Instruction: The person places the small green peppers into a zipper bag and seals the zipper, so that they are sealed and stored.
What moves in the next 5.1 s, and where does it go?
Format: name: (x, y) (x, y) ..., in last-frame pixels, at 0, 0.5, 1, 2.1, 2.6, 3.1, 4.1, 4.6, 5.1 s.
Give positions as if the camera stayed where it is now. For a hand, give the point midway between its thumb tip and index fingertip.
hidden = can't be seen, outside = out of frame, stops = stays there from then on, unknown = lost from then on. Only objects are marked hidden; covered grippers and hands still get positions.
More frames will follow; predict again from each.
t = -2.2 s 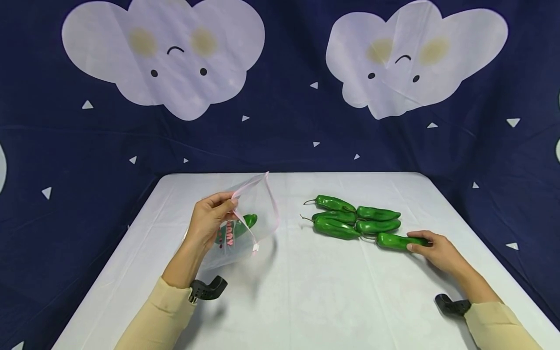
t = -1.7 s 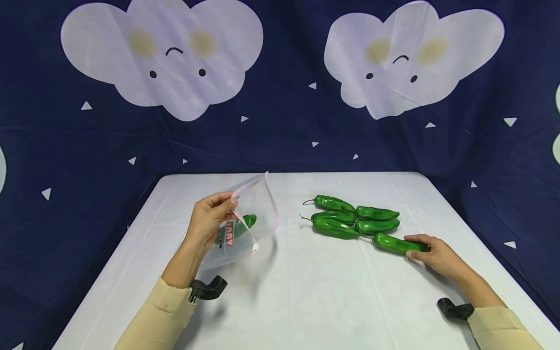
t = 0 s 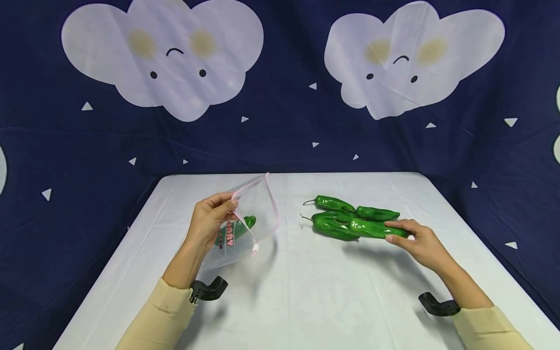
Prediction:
small green pepper: (377, 229) (362, 226) (342, 220) (304, 213) (290, 211) (280, 211) (268, 213) (259, 217) (253, 221)
left hand: (237, 199) (239, 199) (239, 199) (242, 197) (243, 198) (244, 197) stops
right hand: (387, 232) (372, 226) (353, 220) (313, 211) (299, 209) (289, 210) (275, 211) (265, 214) (260, 217)

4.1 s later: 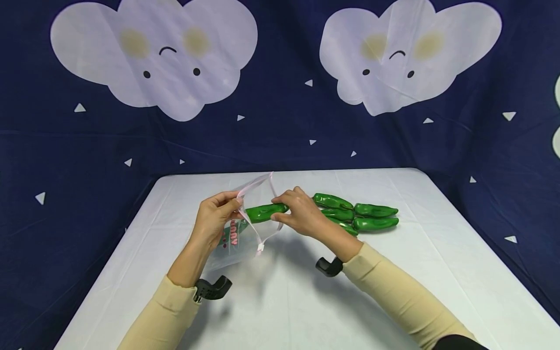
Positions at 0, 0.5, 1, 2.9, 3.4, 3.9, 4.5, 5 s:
small green pepper: (265, 213) (256, 217) (250, 221) hidden (240, 234) stops
small green pepper: (339, 227) (339, 227) (339, 227) (339, 227) (339, 227) (339, 227) (327, 226) (325, 227)
right hand: (272, 210) (262, 214) (256, 217) (314, 213) (330, 220) (337, 226) (340, 225) (336, 229)

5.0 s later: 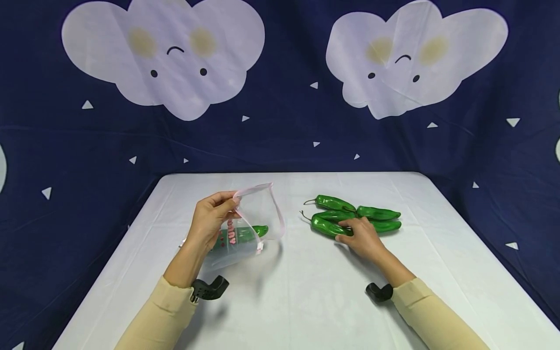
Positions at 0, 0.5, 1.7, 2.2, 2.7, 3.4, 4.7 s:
small green pepper: (332, 228) (332, 229) (331, 227) (328, 225) (323, 222) (309, 223) (276, 221)
right hand: (339, 231) (339, 234) (339, 231) (336, 228) (333, 226) (318, 225) (283, 221)

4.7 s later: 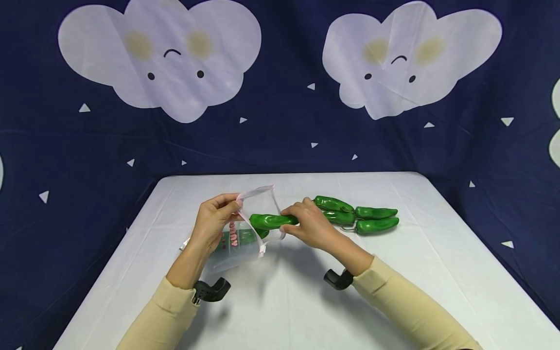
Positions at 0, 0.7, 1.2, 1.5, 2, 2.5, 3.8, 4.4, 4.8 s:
small green pepper: (274, 222) (264, 221) (255, 223) (251, 224) (245, 228) (246, 228) hidden (244, 229) (244, 229)
right hand: (281, 222) (271, 221) (263, 221) (260, 222) (258, 219) (267, 220) (332, 219) (367, 217) (377, 218)

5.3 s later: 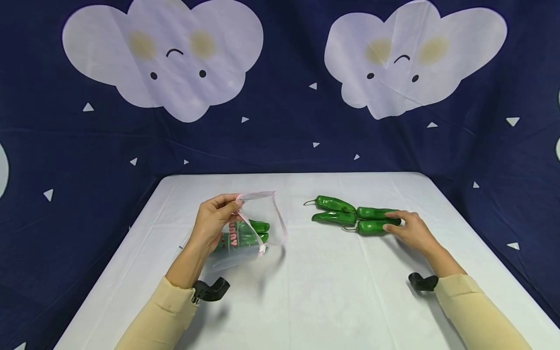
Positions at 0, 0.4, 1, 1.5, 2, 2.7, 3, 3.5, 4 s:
small green pepper: (377, 227) (378, 226) (378, 231) (379, 233) (378, 234) (362, 228) (353, 227) (335, 227) (316, 226)
right hand: (386, 220) (386, 223) (387, 229) (391, 233) (394, 233) (379, 229) (369, 228) (351, 227) (331, 225)

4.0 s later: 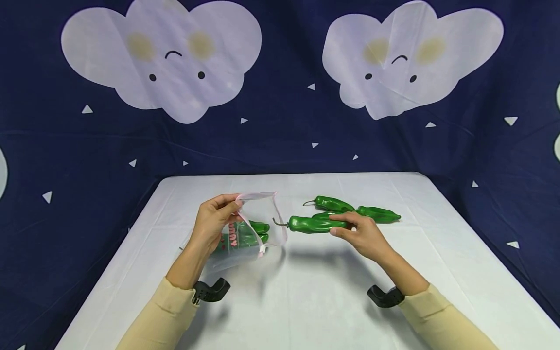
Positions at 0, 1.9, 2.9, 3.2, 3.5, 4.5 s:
small green pepper: (314, 225) (266, 225) (252, 227) (248, 229) stops
right hand: (331, 225) (272, 221) (259, 223) (257, 224) (260, 222) (288, 217)

